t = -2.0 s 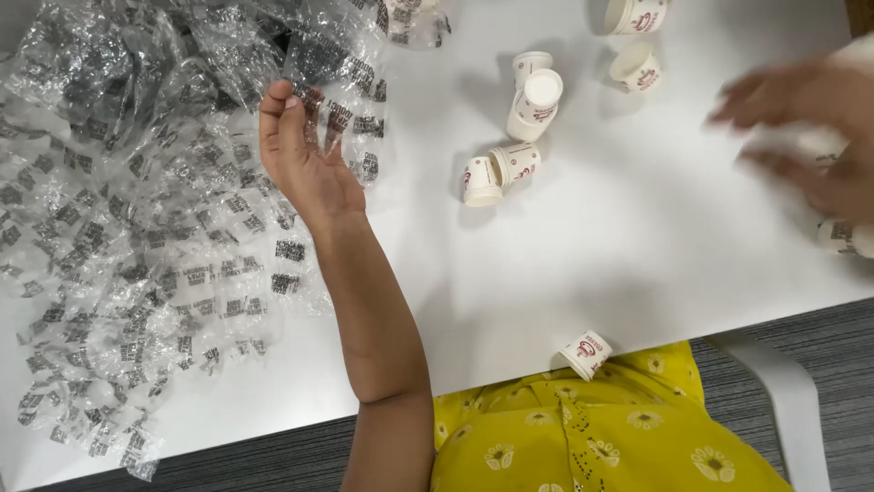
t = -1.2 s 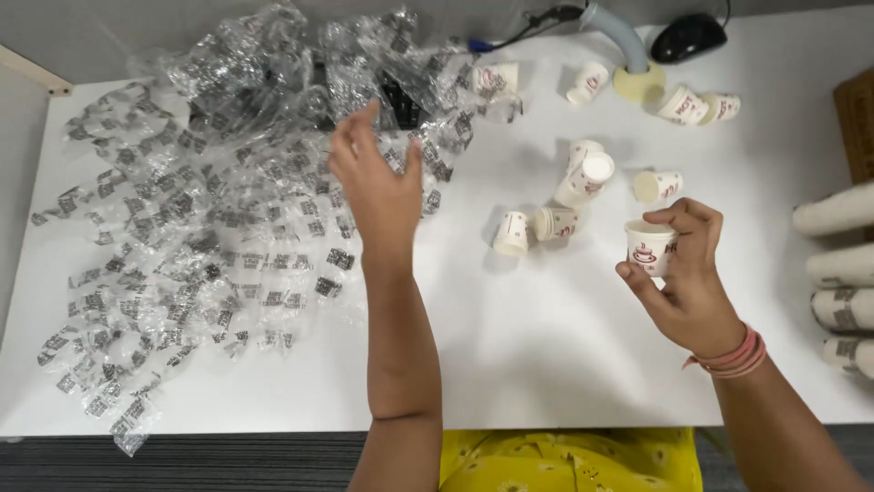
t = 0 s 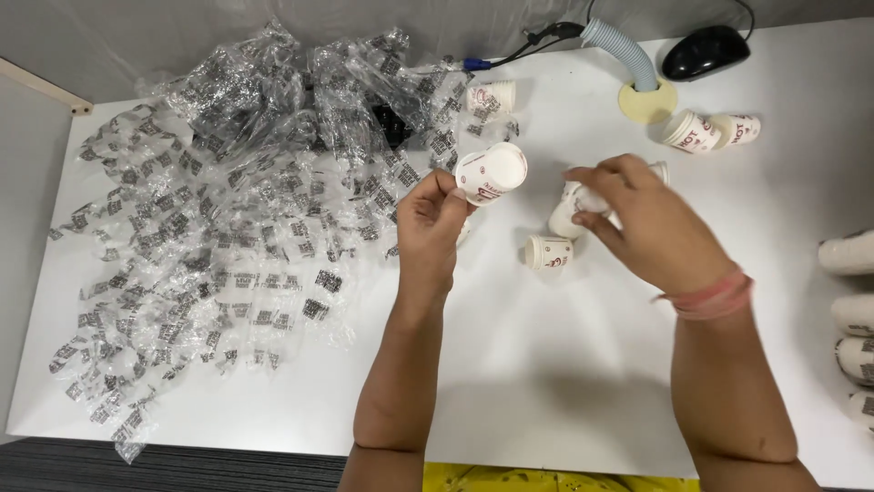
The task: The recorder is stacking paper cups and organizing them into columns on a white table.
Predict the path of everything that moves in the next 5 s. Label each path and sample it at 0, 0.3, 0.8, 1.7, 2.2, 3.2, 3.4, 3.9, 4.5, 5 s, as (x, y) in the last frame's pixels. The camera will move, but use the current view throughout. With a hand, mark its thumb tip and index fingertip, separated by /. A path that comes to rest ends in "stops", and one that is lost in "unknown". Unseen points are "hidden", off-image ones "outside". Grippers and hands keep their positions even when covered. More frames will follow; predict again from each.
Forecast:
white paper cup with red print: (490, 174) (532, 181) (606, 201) hidden hidden hidden hidden hidden hidden hidden
white paper cup with red print: (549, 253) (549, 253) (549, 253) (585, 246) (538, 196) (573, 201) (521, 165) (600, 187) (594, 192) hidden
white paper cup with red print: (463, 232) (463, 232) (463, 232) (463, 232) (463, 232) (463, 232) (463, 232) (463, 232) (473, 219) (523, 218)
left hand: (463, 190)/(467, 204) (501, 196)/(505, 210) (563, 216)/(565, 195) (555, 265)/(531, 166) (523, 217)/(477, 143) (545, 231)/(508, 134) (505, 198)/(459, 120) (535, 214)/(510, 143) (470, 236)/(463, 202) (509, 236)/(517, 168)
right hand: (575, 221)/(568, 177) (577, 234)/(568, 191) (598, 226)/(596, 182) (585, 281)/(590, 231) (580, 232)/(574, 170) (654, 204)/(675, 169) (606, 205)/(612, 176) (579, 212)/(600, 163) (593, 216)/(598, 176) (583, 227)/(572, 181)

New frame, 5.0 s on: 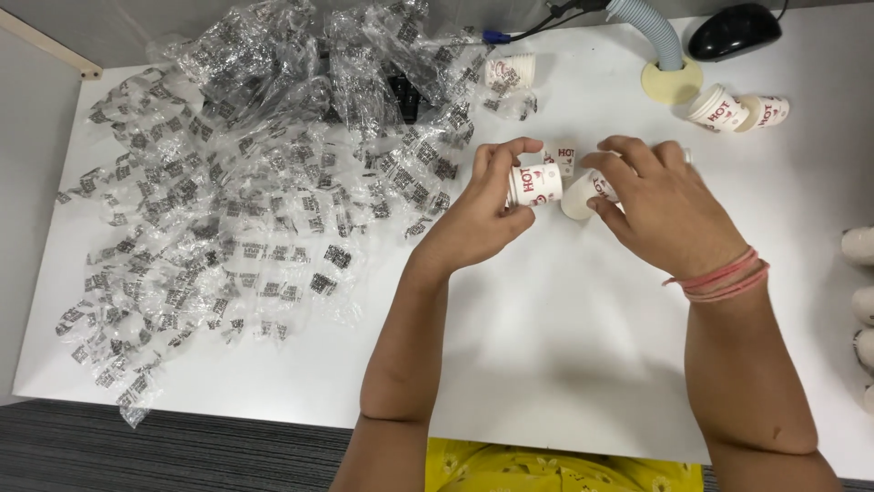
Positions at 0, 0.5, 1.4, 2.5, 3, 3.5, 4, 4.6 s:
white paper cup with red print: (535, 184) (606, 195) (602, 181) (704, 143) (627, 150) (667, 149) hidden hidden
white paper cup with red print: (560, 160) (560, 160) (560, 160) (560, 160) (550, 131) (538, 124) (671, 120) (790, 157)
left hand: (519, 216)/(531, 146) (578, 222)/(581, 154) (577, 200)/(575, 153) (560, 175)/(562, 137) (549, 166)/(541, 118) (529, 136)/(512, 104) (583, 150)/(568, 97) (631, 210)/(619, 148)
right hand: (596, 209)/(587, 160) (583, 235)/(594, 172) (589, 216)/(595, 170) (686, 148)/(690, 108) (634, 179)/(613, 135) (659, 171)/(648, 129) (614, 183)/(622, 101) (616, 219)/(653, 158)

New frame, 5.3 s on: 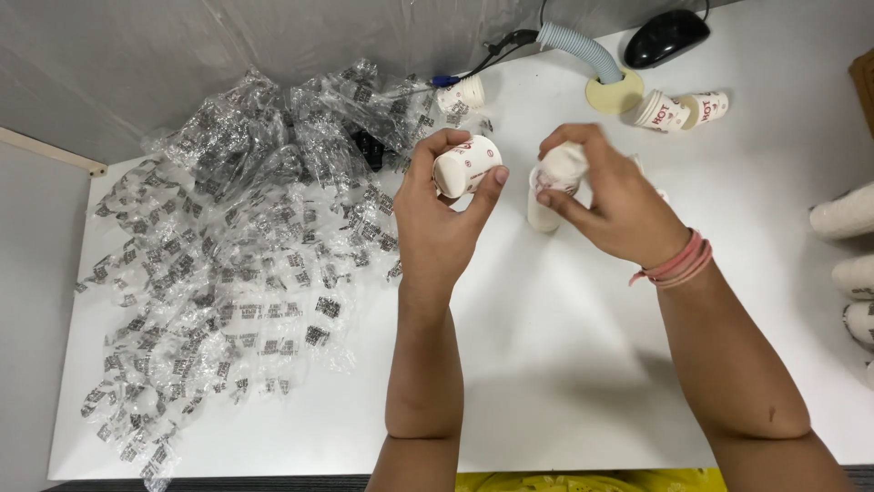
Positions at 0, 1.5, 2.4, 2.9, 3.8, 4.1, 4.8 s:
tall stack of paper cups: (548, 201) (537, 180) (498, 236) stops
clear printed plastic sleeve: hidden hidden (462, 228) (447, 213) (460, 230) (472, 262) (500, 208)
left hand: (502, 170)/(466, 140) (558, 212)/(529, 170) (446, 242)/(456, 229) (454, 278)/(435, 214) (508, 219)/(506, 178) (512, 226)/(507, 182) (504, 208)/(503, 181)
right hand: (542, 196)/(552, 146) (524, 223)/(544, 169) (555, 268)/(568, 183) (545, 238)/(535, 224) (540, 228)/(533, 187) (530, 237)/(531, 167) (613, 172)/(616, 150)

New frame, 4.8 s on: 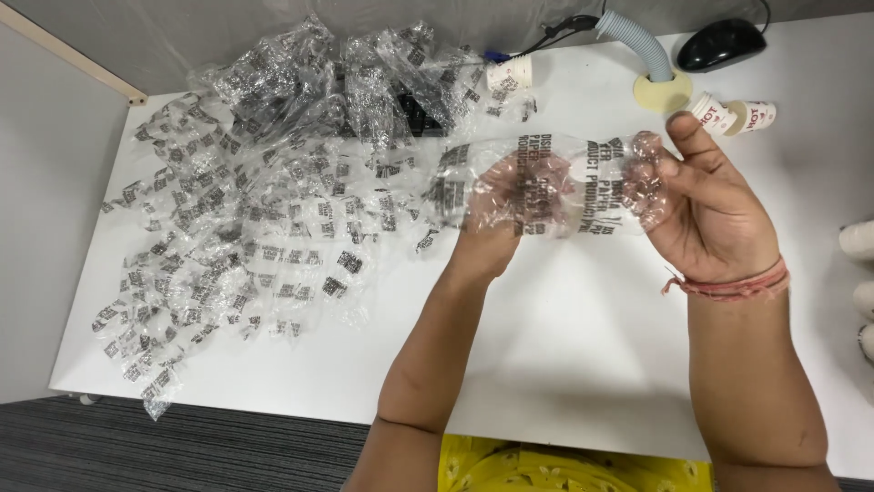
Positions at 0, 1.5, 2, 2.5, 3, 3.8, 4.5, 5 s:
tall stack of paper cups: (569, 186) (569, 186) (574, 185) (564, 184) (480, 181) (530, 179) (552, 184) (635, 252)
clear printed plastic sleeve: (549, 186) (592, 155) (574, 176) (568, 164) (488, 169) (518, 166) (530, 181) (618, 207)
left hand: (552, 188)/(555, 161) (546, 173)/(557, 168) (535, 206)/(543, 180) (562, 205)/(528, 152) (479, 165)/(506, 160) (516, 181)/(545, 182) (531, 183)/(522, 173) (556, 251)/(534, 166)
right hand: (673, 161)/(681, 138) (600, 195)/(597, 175) (578, 217)/(593, 183) (569, 213)/(586, 186) (525, 225)/(547, 182) (563, 208)/(568, 203) (576, 201)/(572, 191) (650, 172)/(646, 167)

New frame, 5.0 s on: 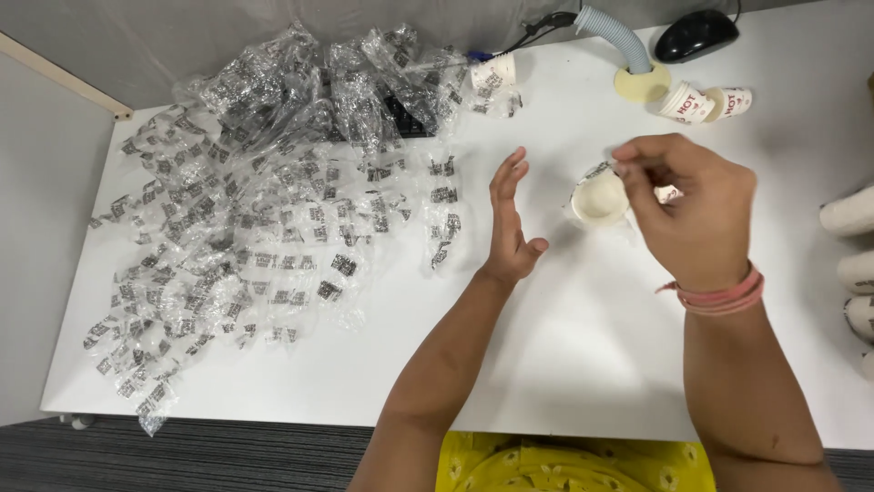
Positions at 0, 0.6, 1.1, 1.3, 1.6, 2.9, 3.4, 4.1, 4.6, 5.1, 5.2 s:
tall stack of paper cups: (601, 200) (549, 223) (505, 258) (482, 274) (489, 284) (848, 161) outside outside outside stops
clear printed plastic sleeve: (601, 195) (495, 231) (464, 263) (458, 274) (480, 282) outside outside outside outside stops
white paper cup with red print: (668, 194) (668, 194) (668, 194) (668, 194) (668, 194) (668, 194) (668, 194) (668, 194) (668, 194) (558, 226) (562, 224)
white paper cup with red print: (643, 159) (643, 159) (643, 159) (643, 159) (643, 159) (643, 159) (643, 159) (643, 159) (643, 159) (541, 161) (542, 157)
left hand: (544, 242)/(519, 161) (605, 242)/(582, 179) (548, 220)/(552, 163) (564, 243)/(547, 145) (542, 218)/(544, 161) (615, 231)/(605, 178) (628, 256)/(623, 188) (610, 274)/(595, 179) (600, 284)/(590, 178) (547, 192)/(539, 157) (540, 189)/(534, 154)
right hand: (630, 159)/(626, 155) (603, 182)/(605, 171) (556, 234)/(553, 170) (549, 270)/(530, 229) (549, 273)/(540, 250) (722, 205)/(760, 191) (740, 182)/(846, 171) (763, 112)/(842, 113) (816, 148)/(842, 138) (550, 241)/(546, 217) (552, 241)/(546, 216)

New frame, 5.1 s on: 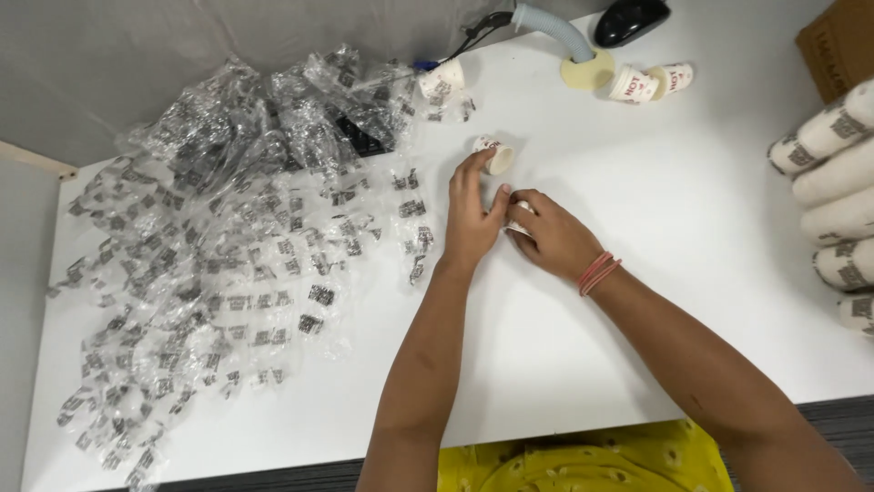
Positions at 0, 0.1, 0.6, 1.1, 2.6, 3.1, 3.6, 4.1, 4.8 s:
white paper cup with red print: (493, 154) (494, 150) (476, 161) (500, 223) (534, 190) (464, 181) (524, 200) (530, 191) (530, 191)
white paper cup with red print: (632, 86) (632, 86) (632, 86) (632, 86) (632, 86) (632, 86) (632, 86) (622, 74) (573, 118)
left hand: (504, 185)/(490, 151) (497, 183)/(484, 149) (490, 165)/(470, 145) (505, 215)/(504, 176) (514, 219)/(498, 193) (478, 198)/(450, 170) (534, 221)/(514, 188) (539, 216)/(510, 180) (511, 197)/(483, 154)
right hand: (515, 232)/(508, 209) (518, 232)/(507, 209) (508, 236)/(487, 231) (510, 232)/(509, 193) (567, 190)/(579, 169) (525, 228)/(527, 192) (561, 203)/(557, 141) (604, 128)/(615, 83) (565, 133)/(564, 106)

